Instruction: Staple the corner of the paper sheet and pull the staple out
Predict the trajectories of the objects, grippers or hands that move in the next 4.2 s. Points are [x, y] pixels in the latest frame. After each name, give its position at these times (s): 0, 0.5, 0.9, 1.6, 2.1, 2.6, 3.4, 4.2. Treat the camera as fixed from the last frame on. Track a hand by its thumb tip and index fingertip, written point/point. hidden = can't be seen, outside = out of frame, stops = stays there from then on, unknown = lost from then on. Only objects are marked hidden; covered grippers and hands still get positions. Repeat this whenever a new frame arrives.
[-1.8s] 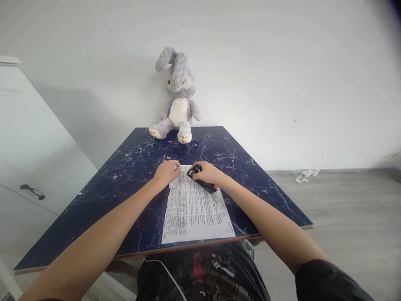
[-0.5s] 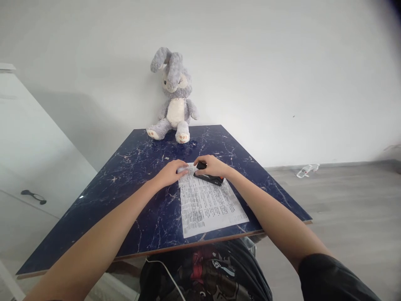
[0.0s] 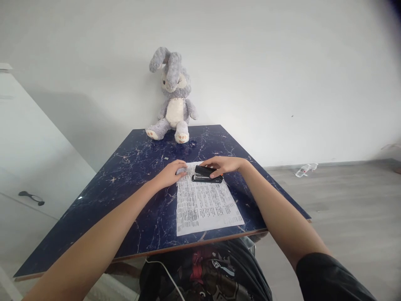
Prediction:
black stapler with orange button: [207, 175] [206, 176] [206, 176] [206, 176] [206, 175] [205, 176] [197, 160] [197, 157]
left hand: [188, 172]/[190, 168] [185, 161]/[191, 163] [185, 161]/[191, 163] [185, 161]/[191, 164] [186, 161]/[191, 165] [185, 161]/[190, 164] [172, 155]/[185, 160] [176, 159]/[178, 157]
right hand: [212, 179]/[199, 172] [218, 179]/[203, 173] [218, 179]/[203, 173] [218, 179]/[203, 173] [218, 179]/[203, 173] [218, 179]/[203, 173] [205, 161]/[187, 157] [200, 163]/[194, 158]

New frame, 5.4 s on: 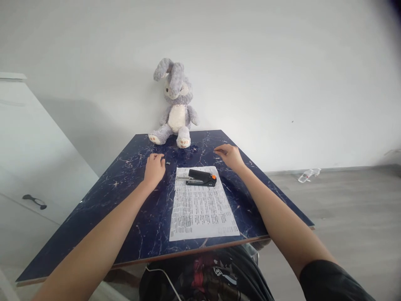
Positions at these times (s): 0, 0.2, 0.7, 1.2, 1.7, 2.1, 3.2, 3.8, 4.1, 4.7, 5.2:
left hand: [166, 159]/[167, 156] [165, 165]/[168, 162] [175, 161]/[173, 162] [180, 159]/[178, 161] [179, 164]/[180, 160] [180, 163]/[182, 162] [188, 175]/[190, 172] [189, 175]/[189, 172] [188, 174]/[189, 173] [183, 175]/[186, 171] [181, 170]/[182, 165]
right hand: [216, 152]/[214, 151] [227, 153]/[225, 152] [210, 158]/[208, 157] [196, 181]/[197, 177] [200, 177]/[199, 173] [200, 177]/[199, 173] [199, 178]/[200, 173] [199, 178]/[200, 173] [199, 178]/[200, 174] [200, 178]/[199, 174] [189, 185]/[191, 180]

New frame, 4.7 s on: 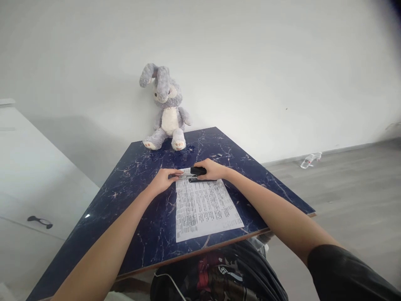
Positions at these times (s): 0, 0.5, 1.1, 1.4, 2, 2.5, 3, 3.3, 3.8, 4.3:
black stapler with orange button: [202, 174] [193, 181] [185, 191] [187, 187] [225, 171] [168, 186] [161, 188] [181, 183] [194, 180] [190, 181]
printed paper sheet: [206, 204] [200, 205] [192, 218] [192, 213] [231, 191] [171, 210] [162, 213] [184, 206] [198, 202] [197, 203]
left hand: [180, 178]/[184, 174] [177, 174]/[178, 168] [135, 162]/[135, 163] [143, 162]/[143, 162] [147, 162]/[147, 163] [139, 161]/[139, 162] [138, 161]/[138, 162] [154, 161]/[155, 163] [177, 175]/[183, 172] [172, 169]/[177, 169]
right hand: [197, 179]/[196, 175] [187, 187]/[188, 182] [175, 182]/[171, 176] [179, 179]/[173, 170] [215, 164]/[211, 157] [162, 178]/[156, 172] [156, 180]/[152, 170] [175, 176]/[170, 167] [187, 164]/[186, 165] [199, 181]/[187, 176]

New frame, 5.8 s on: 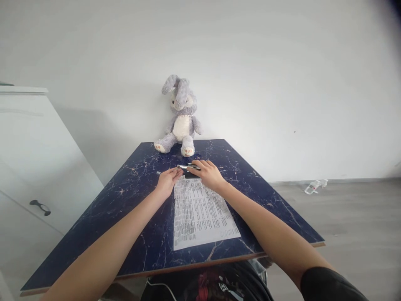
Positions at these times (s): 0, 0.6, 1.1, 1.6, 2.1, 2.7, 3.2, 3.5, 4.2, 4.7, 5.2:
black stapler with orange button: [195, 171] [199, 181] stops
left hand: [178, 168]/[178, 169] [194, 176]/[195, 180] [164, 175]/[168, 173] [164, 176]/[166, 177] [185, 175]/[187, 173] [187, 174]/[184, 172] [186, 172]/[181, 172] [186, 176]/[182, 175] [187, 184]/[186, 183] stops
right hand: [199, 174]/[188, 169] [192, 179]/[188, 173] [220, 166]/[217, 164] [226, 165]/[225, 161] [197, 169]/[196, 168] [193, 185]/[190, 172] [193, 185]/[190, 174] [193, 185]/[189, 176] stops

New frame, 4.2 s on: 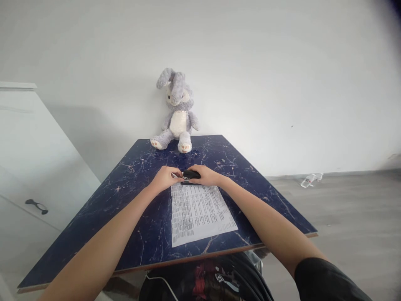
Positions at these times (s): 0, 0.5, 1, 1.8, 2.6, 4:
black stapler with orange button: [194, 177] [194, 178] [195, 178] [191, 179] [216, 163] [215, 169]
printed paper sheet: [200, 207] [200, 207] [200, 207] [200, 207] [199, 205] [190, 202]
left hand: [184, 180]/[183, 179] [185, 180]/[183, 180] [185, 181]/[183, 181] [180, 181]/[182, 178] [187, 181]/[189, 173] [181, 180]/[186, 175]
right hand: [189, 182]/[187, 174] [189, 182]/[187, 174] [189, 182]/[187, 174] [187, 185]/[185, 181] [211, 161]/[214, 162] [211, 169]/[209, 168]

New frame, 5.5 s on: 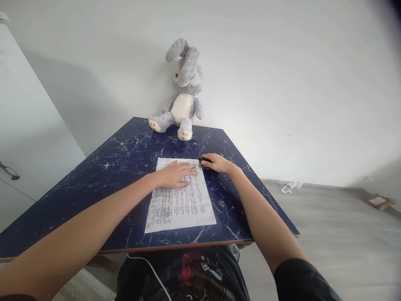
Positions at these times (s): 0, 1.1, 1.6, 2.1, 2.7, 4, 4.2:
black stapler with orange button: [208, 163] [210, 163] [186, 169] [217, 174] [207, 173] [202, 174] [203, 174]
printed paper sheet: [179, 194] [180, 195] [180, 196] [213, 197] [203, 197] [196, 200] [195, 200]
left hand: [190, 184]/[199, 175] [190, 184]/[198, 175] [174, 147]/[176, 155] [175, 147]/[176, 156] [163, 138]/[167, 149] [186, 171]/[189, 168] [185, 172]/[188, 168]
right hand: [200, 162]/[200, 163] [206, 167]/[205, 160] [185, 166]/[187, 163] [223, 160]/[217, 165] [200, 156]/[204, 151] [200, 157]/[200, 154] [204, 161]/[200, 161]

